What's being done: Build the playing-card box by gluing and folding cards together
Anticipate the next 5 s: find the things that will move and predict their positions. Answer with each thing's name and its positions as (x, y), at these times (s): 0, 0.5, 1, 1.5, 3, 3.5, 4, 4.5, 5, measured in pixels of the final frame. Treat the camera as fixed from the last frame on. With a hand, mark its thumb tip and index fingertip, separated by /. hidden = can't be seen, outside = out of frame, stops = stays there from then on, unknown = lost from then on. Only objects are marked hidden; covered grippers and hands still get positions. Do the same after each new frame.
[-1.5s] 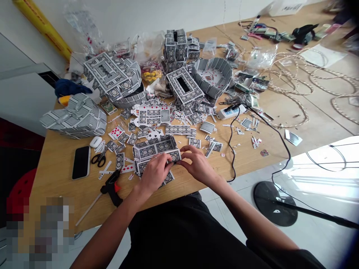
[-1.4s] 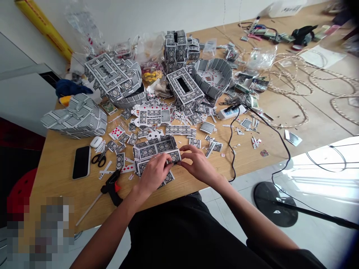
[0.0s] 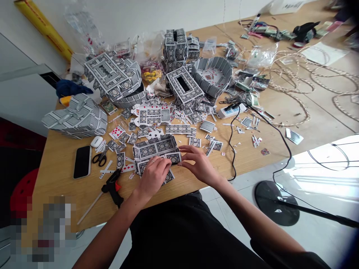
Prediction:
left hand: (170, 165)/(172, 166) (169, 164)/(171, 166) (167, 167)/(173, 165) (167, 168)/(172, 165) (168, 175)/(171, 167) (127, 188)/(129, 183) (122, 195)/(122, 209) (138, 191)/(135, 206) (144, 189)/(139, 204)
right hand: (178, 163)/(180, 165) (178, 161)/(180, 164) (177, 159)/(178, 163) (177, 158)/(177, 155) (171, 162)/(178, 152) (168, 147)/(168, 145) (174, 145)/(172, 143) (186, 137)/(188, 131) (190, 134)/(193, 129)

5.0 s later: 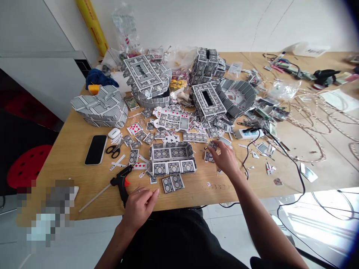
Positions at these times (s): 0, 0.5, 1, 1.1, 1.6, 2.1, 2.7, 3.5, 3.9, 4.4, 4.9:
curved grey-backed card: (225, 141) (225, 141) (223, 143) (228, 138) (220, 140) (206, 146) stops
flat panel of glued playing cards: (171, 121) (171, 121) (171, 121) (171, 121) (171, 121) (171, 121) (171, 118) (202, 96) stops
left hand: (156, 191)/(150, 205) (160, 191)/(153, 204) (160, 191)/(153, 204) (160, 191)/(154, 204) (161, 192)/(154, 206) (160, 192)/(154, 206) (158, 195)/(152, 209) (155, 194)/(149, 208) (156, 193)/(150, 207) (150, 197)/(145, 213) (156, 195)/(149, 210)
right hand: (208, 146)/(210, 142) (210, 149)/(210, 140) (224, 147)/(223, 141) (227, 143)/(225, 144) (220, 146)/(219, 147) (216, 145)/(206, 140) (192, 122)/(188, 120) (211, 106)/(213, 99) (194, 119)/(193, 116) (174, 130)/(170, 126) (173, 138)/(175, 132)

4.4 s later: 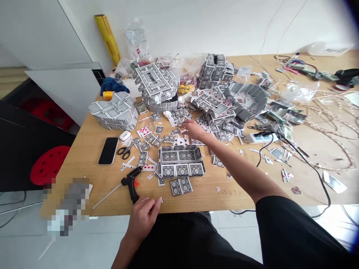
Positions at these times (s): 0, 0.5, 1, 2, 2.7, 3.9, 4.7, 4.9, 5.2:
clubs playing card: (181, 140) (180, 139) (187, 128) (184, 198) (178, 188) (178, 190) stops
left hand: (159, 199)/(154, 215) (164, 197)/(157, 212) (165, 199)/(159, 214) (181, 211)/(179, 190) (168, 194)/(168, 192) (168, 193)/(166, 185) (164, 192)/(170, 182) stops
right hand: (182, 134)/(178, 130) (181, 141)/(182, 136) (184, 124)/(187, 130) (178, 193)/(179, 191) (174, 192)/(169, 177) (174, 192)/(173, 184) (173, 188)/(171, 179) stops

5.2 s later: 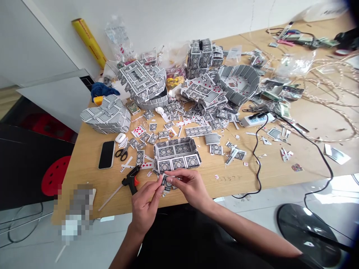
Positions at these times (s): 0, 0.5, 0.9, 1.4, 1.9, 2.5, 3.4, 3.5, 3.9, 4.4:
clubs playing card: (167, 181) (166, 183) (167, 184) (167, 186) (169, 187) (171, 193) (171, 195) (172, 203) (178, 223) (183, 218)
left hand: (161, 188)/(164, 177) (159, 190)/(162, 180) (160, 190)/(161, 179) (162, 191)/(161, 179) (162, 191)/(162, 180) (166, 195)/(167, 185) (162, 193)/(163, 201) (163, 198)/(165, 201) (174, 206)/(166, 219) (180, 205)/(167, 218)
right hand: (165, 180)/(164, 174) (165, 183)/(165, 171) (166, 184)/(174, 186) (164, 190)/(169, 202) (163, 195)/(177, 212) (171, 183)/(184, 202) (166, 200)/(176, 207) (167, 203)/(179, 212) (173, 224)/(192, 228) (181, 217)/(198, 232)

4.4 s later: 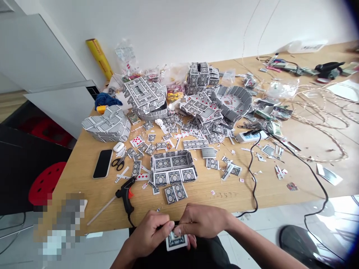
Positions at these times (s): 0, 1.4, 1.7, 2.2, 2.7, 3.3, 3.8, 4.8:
clubs playing card: (176, 238) (164, 194) (165, 197) (158, 195) (158, 192) (150, 155) (155, 152) (158, 152)
left hand: (174, 222)/(160, 236) (158, 189)/(159, 205) (167, 206)/(166, 204) (153, 191)/(157, 204) (157, 193)/(157, 194) (149, 156)/(152, 153) (156, 151)/(159, 149) (156, 153)/(157, 153)
right hand: (174, 236)/(191, 254) (165, 201)/(161, 181) (163, 196)/(162, 186) (164, 196)/(162, 184) (166, 191)/(165, 185) (179, 186)/(175, 183) (193, 201)/(187, 199) (186, 181)/(183, 172)

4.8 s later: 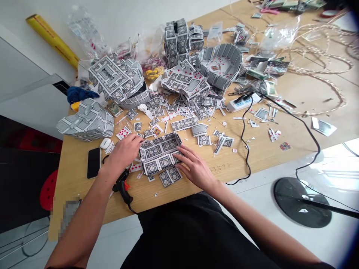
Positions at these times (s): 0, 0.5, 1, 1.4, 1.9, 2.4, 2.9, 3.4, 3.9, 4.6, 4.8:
right hand: (176, 165)/(172, 156) (177, 165)/(172, 156) (176, 164)/(173, 155) (176, 164)/(173, 155) (176, 164)/(173, 155) (176, 164)/(173, 155) (176, 164)/(174, 155) (155, 148)/(151, 145) (152, 141)/(150, 144) stops

